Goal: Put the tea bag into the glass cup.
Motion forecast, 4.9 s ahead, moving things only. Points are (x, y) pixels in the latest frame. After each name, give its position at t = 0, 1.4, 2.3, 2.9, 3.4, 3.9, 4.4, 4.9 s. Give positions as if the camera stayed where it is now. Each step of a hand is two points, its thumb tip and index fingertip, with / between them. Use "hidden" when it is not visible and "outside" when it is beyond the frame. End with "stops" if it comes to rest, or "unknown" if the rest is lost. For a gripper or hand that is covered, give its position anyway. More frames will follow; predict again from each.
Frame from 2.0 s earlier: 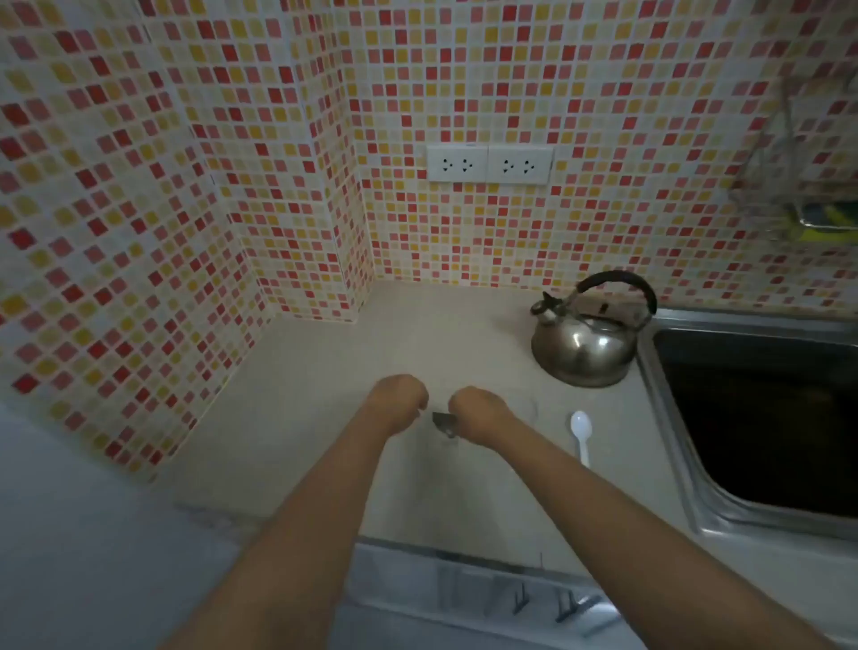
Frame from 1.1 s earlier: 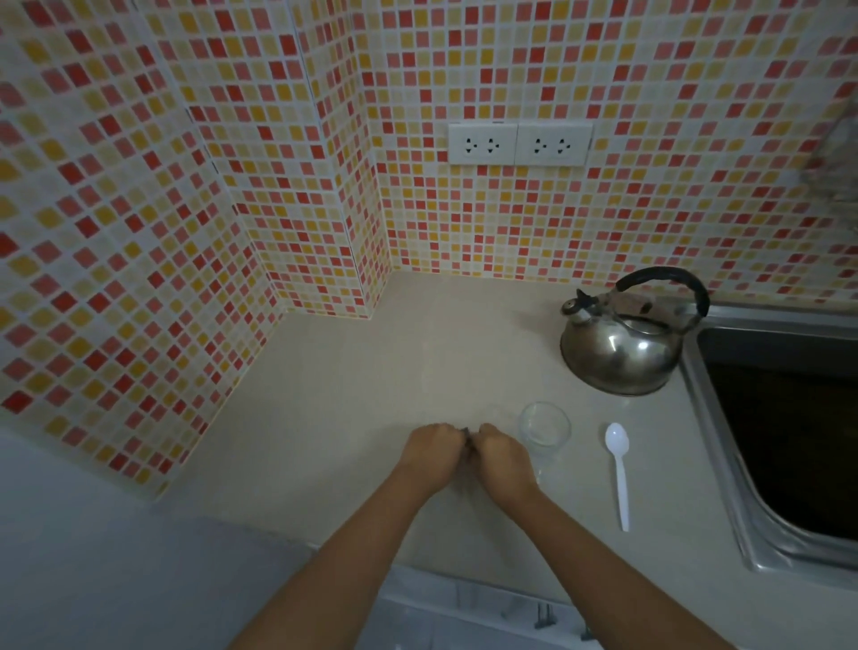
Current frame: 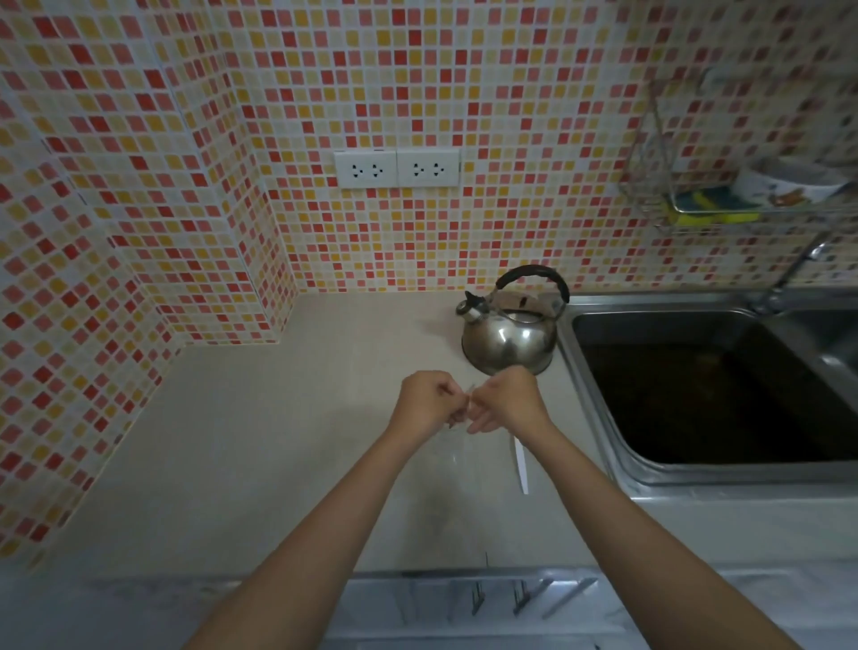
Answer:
small clear plastic tea packet: (463, 413) (432, 381) (431, 389) (449, 395) hidden hidden hidden (467, 414)
white plastic spoon: (520, 462) (519, 446) (495, 392) (494, 409) stops
left hand: (462, 402)/(460, 407) (453, 380)/(444, 348) (448, 399)/(444, 363) (430, 391)/(436, 391) (443, 390)/(444, 396) stops
right hand: (475, 395)/(474, 413) (513, 449)/(532, 450) (511, 398)/(502, 399) (515, 416)/(509, 420) (514, 413)/(500, 405) (521, 416)/(500, 401) stops

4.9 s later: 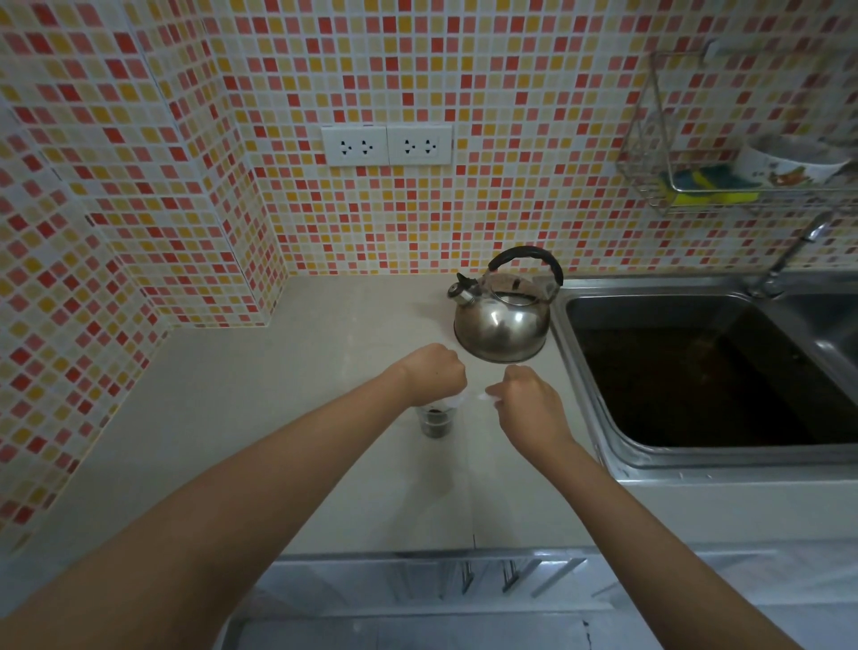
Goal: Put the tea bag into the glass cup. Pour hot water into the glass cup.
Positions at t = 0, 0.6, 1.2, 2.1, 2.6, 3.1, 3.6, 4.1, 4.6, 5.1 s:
small clear plastic tea packet: (456, 397) (444, 390) (432, 383) (441, 348) (433, 349) (417, 349) (350, 406) (355, 438) (367, 426) (367, 426)
white plastic spoon: (483, 395) (510, 428) (514, 439) (516, 450) stops
left hand: (432, 376)/(434, 375) (417, 374)/(427, 373) (430, 394)/(432, 366) (439, 349)/(433, 334) (418, 336)/(422, 339) (409, 334)/(411, 322) (335, 418)/(337, 409) (343, 430)/(350, 435) (347, 385)/(349, 380) (457, 285)/(453, 267)
right hand: (505, 395)/(486, 380) (514, 444)/(515, 450) (507, 454)/(512, 456) (455, 345)/(454, 349) (435, 333)/(431, 335) (427, 332)/(425, 337) (372, 412)/(364, 404) (380, 424)/(373, 423) (371, 398)/(377, 383) (509, 273)/(521, 234)

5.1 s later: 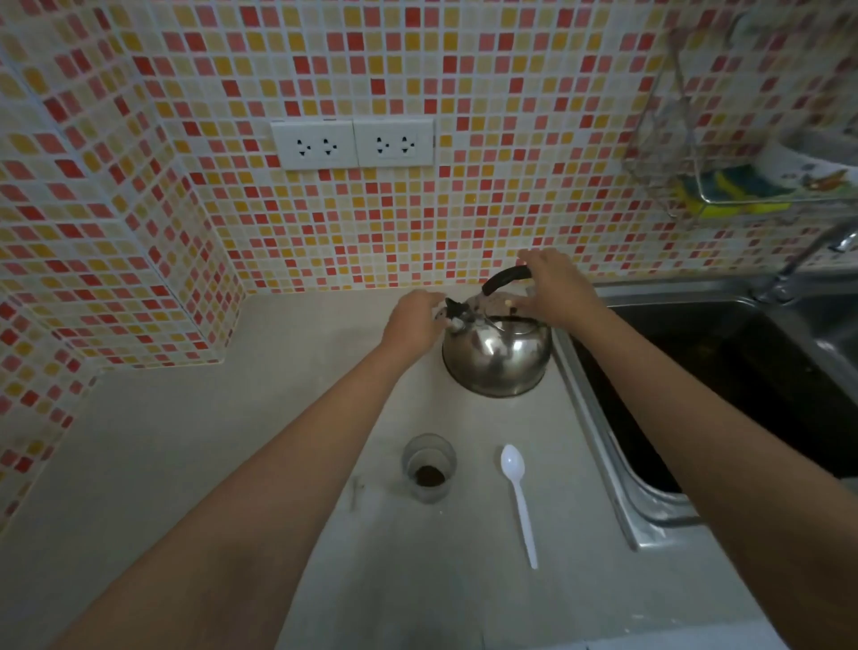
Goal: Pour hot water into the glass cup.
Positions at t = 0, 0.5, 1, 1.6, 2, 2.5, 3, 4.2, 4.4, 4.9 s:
steel kettle with black handle: (497, 348) (502, 346) (534, 360) (552, 457) (560, 469) (569, 465) (570, 463) (574, 456) stops
left hand: (448, 318)/(441, 293) (449, 314)/(446, 313) (454, 332)/(448, 311) (441, 428)/(438, 396) (441, 440)/(439, 411) (441, 440)/(441, 413) (439, 439)/(439, 414) (440, 425)/(439, 400) stops
right hand: (509, 301)/(521, 253) (513, 293)/(500, 279) (505, 299)/(488, 280) (485, 387)/(459, 359) (476, 399)/(452, 374) (472, 398)/(452, 375) stops

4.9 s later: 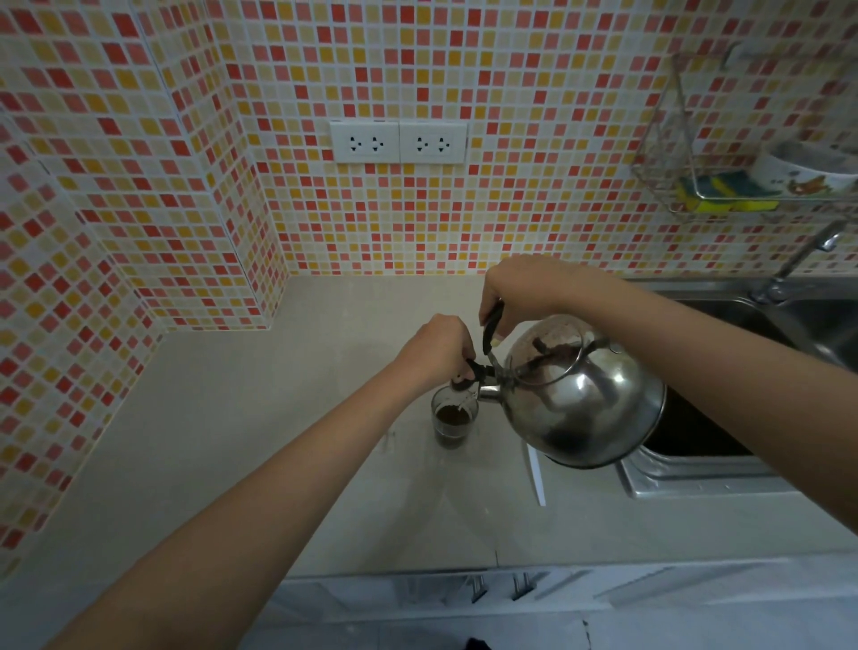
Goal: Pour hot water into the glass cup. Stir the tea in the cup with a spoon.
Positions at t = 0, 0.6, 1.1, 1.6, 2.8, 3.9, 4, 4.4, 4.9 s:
white plastic spoon: (534, 469) (534, 469) (534, 469) (534, 469) (534, 469) (544, 423) (553, 395) (470, 400) (465, 401)
steel kettle with black handle: (583, 390) (585, 391) (579, 386) (545, 336) (526, 321) (518, 325) stops
left hand: (469, 370)/(468, 353) (472, 369)/(470, 354) (472, 363)/(470, 344) (479, 301)/(475, 288) (474, 290)/(463, 283) (467, 438)/(448, 391) (467, 438)/(448, 391) (468, 436)/(454, 398) (471, 433)/(455, 398)
right hand: (493, 339)/(482, 325) (496, 339)/(484, 327) (508, 327)/(494, 316) (543, 277)/(531, 266) (543, 270)/(534, 244) (557, 426)/(555, 425) (562, 397)/(563, 392) (468, 401)/(464, 399) (463, 398)/(460, 400)

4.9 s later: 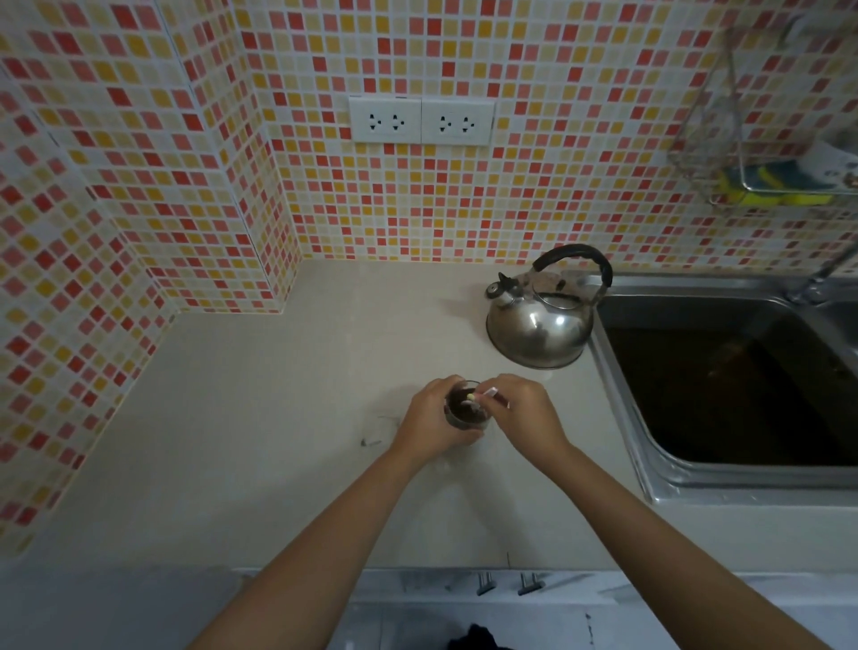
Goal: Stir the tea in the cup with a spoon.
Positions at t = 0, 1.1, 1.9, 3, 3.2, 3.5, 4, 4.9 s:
right hand: (480, 395)/(476, 397) (475, 388)/(473, 403) (468, 393)/(474, 406) (464, 384)/(470, 398) (484, 377)/(482, 394) (482, 380)/(480, 394) stops

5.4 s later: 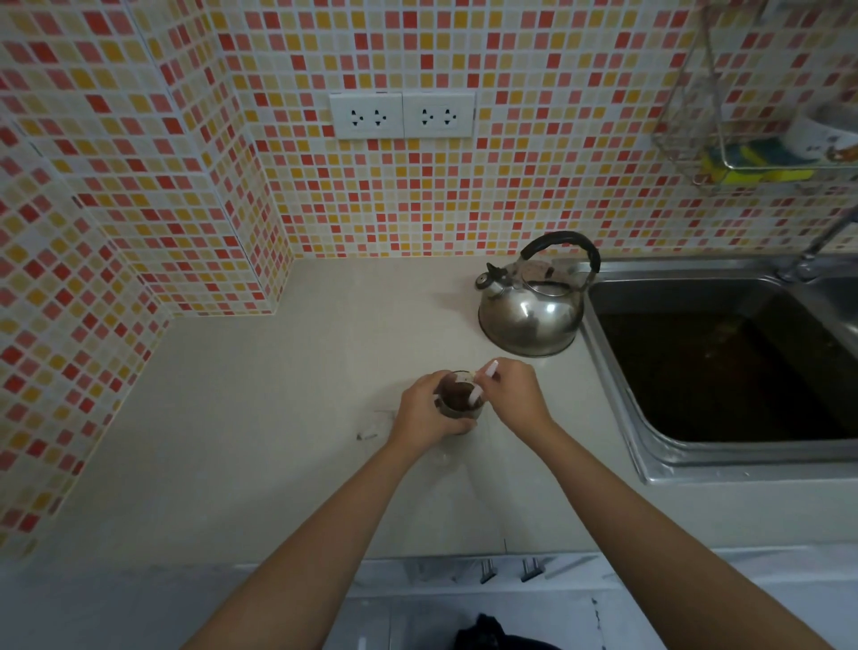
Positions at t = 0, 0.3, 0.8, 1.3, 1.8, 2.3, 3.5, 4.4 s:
right hand: (479, 372)/(479, 388) (502, 362)/(495, 370) (464, 380)/(464, 390) (477, 372)/(475, 383) (469, 369)/(465, 385) (475, 368)/(478, 382) (472, 374)/(475, 392) (476, 369)/(475, 383)

